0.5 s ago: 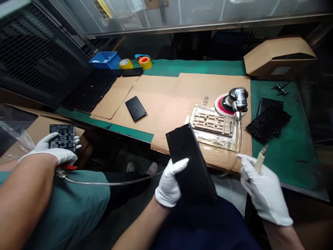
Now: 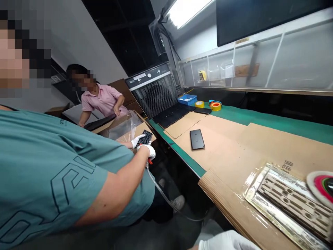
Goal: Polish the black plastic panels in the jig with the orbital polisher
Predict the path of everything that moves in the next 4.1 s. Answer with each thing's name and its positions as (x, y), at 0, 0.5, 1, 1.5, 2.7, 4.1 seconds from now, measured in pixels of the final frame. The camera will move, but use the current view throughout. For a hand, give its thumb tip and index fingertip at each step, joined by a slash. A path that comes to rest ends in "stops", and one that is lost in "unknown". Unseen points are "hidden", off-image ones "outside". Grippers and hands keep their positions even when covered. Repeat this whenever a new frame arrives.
black plastic panel: outside outside outside outside (263, 187) (309, 206)
orbital polisher with red and white pad: (324, 187) (324, 187) (324, 187) (324, 187) (324, 187) outside
left hand: (262, 249)/(271, 232) outside outside outside (265, 190)/(251, 169) (317, 228)/outside

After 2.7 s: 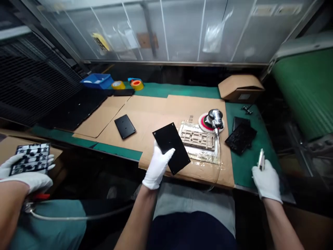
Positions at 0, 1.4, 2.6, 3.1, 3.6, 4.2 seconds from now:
black plastic panel: (172, 148) (198, 143) hidden hidden hidden (191, 142)
orbital polisher with red and white pad: (212, 121) (206, 123) (183, 146) (178, 148) (180, 141) (184, 131)
white utility knife: (261, 160) (251, 166) stops
left hand: (173, 149)/(165, 138) (202, 152)/(210, 135) (186, 123)/(190, 120) (186, 131)/(190, 128) (158, 132)/(158, 130) (158, 129)/(159, 127)
right hand: (255, 167)/(257, 166) (205, 120)/(208, 110) (179, 142)/(179, 135) unknown

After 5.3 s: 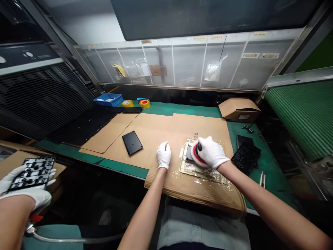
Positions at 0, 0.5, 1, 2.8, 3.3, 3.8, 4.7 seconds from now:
orbital polisher with red and white pad: (202, 153) (204, 155) (201, 158) hidden hidden (195, 158) (211, 163)
left hand: (167, 145)/(168, 142) (167, 146)/(168, 142) (168, 146)/(168, 143) (173, 151)/(173, 148) (173, 151)/(174, 148) (169, 150)/(172, 147) (168, 146)/(171, 144)

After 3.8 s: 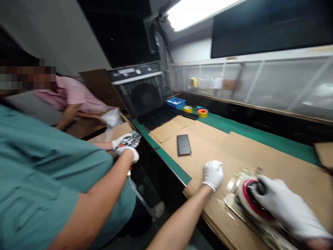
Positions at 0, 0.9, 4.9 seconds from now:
orbital polisher with red and white pad: (257, 197) (289, 222) (266, 186)
left hand: (220, 167)/(224, 165) (220, 163)/(223, 161) (305, 208)/(313, 208)
right hand: (253, 186)/(257, 187) (288, 209)/(290, 203) (270, 176)/(278, 175)

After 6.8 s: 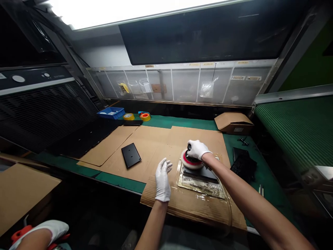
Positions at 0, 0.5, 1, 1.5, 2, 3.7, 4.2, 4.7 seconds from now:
orbital polisher with red and white pad: (193, 158) (192, 156) (193, 156) (192, 160) (191, 158) hidden (192, 167) (201, 170)
left hand: (165, 162)/(166, 159) (167, 173)/(167, 168) (167, 173)/(167, 169) (166, 173)/(167, 169) (166, 173)/(167, 169) (167, 178)/(169, 173) (168, 174)/(169, 170) (168, 174)/(169, 169)

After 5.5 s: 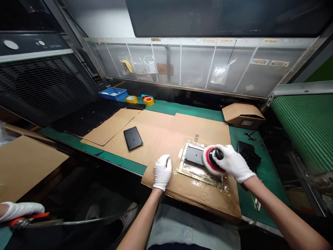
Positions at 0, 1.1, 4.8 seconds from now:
black plastic panel: (202, 158) (202, 158) (161, 132)
orbital polisher with red and white pad: (215, 159) (214, 143) (218, 144)
left hand: (169, 159)/(170, 154) (169, 160)/(170, 156) (163, 133)/(154, 127)
right hand: (214, 156)/(215, 149) (212, 140)/(216, 132) unknown

